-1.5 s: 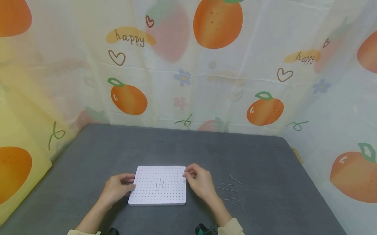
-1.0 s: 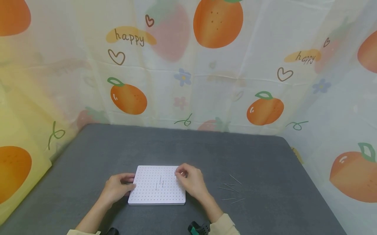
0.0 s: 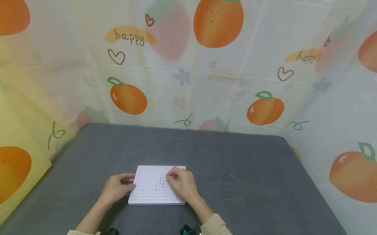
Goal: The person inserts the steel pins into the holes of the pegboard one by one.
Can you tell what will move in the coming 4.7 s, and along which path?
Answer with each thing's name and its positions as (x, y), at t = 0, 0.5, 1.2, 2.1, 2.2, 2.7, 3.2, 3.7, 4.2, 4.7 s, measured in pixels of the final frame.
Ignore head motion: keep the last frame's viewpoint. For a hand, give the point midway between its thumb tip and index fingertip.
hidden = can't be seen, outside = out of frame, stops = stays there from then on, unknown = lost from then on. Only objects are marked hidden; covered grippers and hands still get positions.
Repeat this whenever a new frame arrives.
right hand: (165, 176) (164, 177) (167, 177) (194, 172) (199, 171) (216, 170) (228, 173) (231, 177) stops

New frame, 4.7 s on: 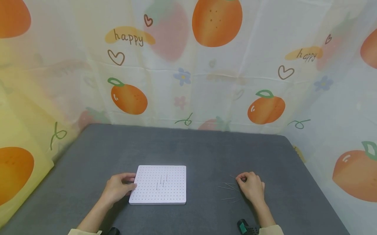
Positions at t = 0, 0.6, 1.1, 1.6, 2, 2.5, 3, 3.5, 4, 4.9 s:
thin steel pin: (234, 176) (235, 174) (229, 169) (216, 170) (202, 175) (190, 178) (181, 179) (173, 180) (170, 180) (169, 181)
right hand: (233, 178) (233, 174) (227, 169) (212, 170) (201, 173) (189, 176) (180, 177) (173, 178) (169, 178) (168, 180)

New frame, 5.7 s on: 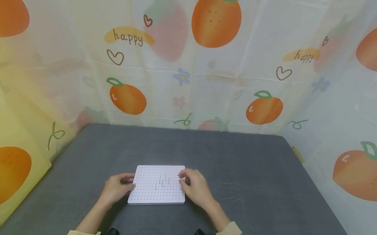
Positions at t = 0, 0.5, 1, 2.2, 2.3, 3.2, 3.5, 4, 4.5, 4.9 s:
thin steel pin: (229, 183) (229, 183) (229, 183) (229, 183) (229, 183) (228, 182) (228, 183) (228, 182) (225, 176) (217, 172)
right hand: (177, 178) (188, 179) (206, 174) (224, 181) (224, 181) (224, 182) (225, 183) (225, 181) (222, 176) (216, 174)

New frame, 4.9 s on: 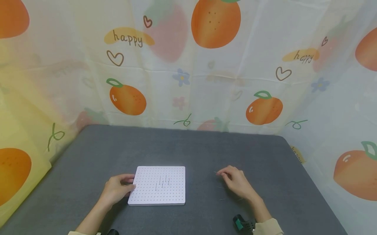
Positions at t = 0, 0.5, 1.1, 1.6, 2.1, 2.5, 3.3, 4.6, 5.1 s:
thin steel pin: (217, 172) (208, 173) (194, 177) (180, 183) (171, 185) (165, 187) stops
right hand: (216, 174) (205, 173) (191, 175) (179, 181) (169, 183) (164, 185) (161, 186) (174, 190) (190, 185)

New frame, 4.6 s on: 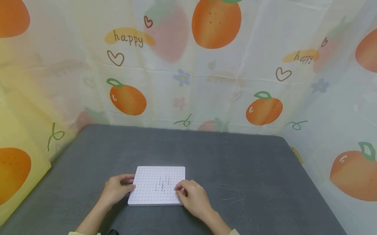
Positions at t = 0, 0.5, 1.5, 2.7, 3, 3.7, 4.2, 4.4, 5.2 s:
right hand: (174, 190) (190, 185) (223, 179) (226, 185) (226, 184) (226, 185) (226, 186) (226, 186) (229, 182)

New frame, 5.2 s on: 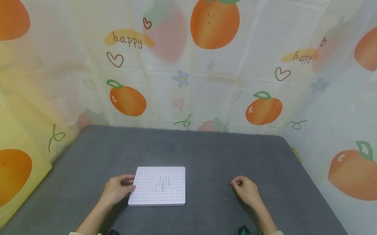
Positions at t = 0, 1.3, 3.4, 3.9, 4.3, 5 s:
thin steel pin: (230, 183) (215, 173) (170, 183) (169, 184) stops
right hand: (228, 182) (213, 174) (169, 181) (168, 181) (167, 183) (172, 183)

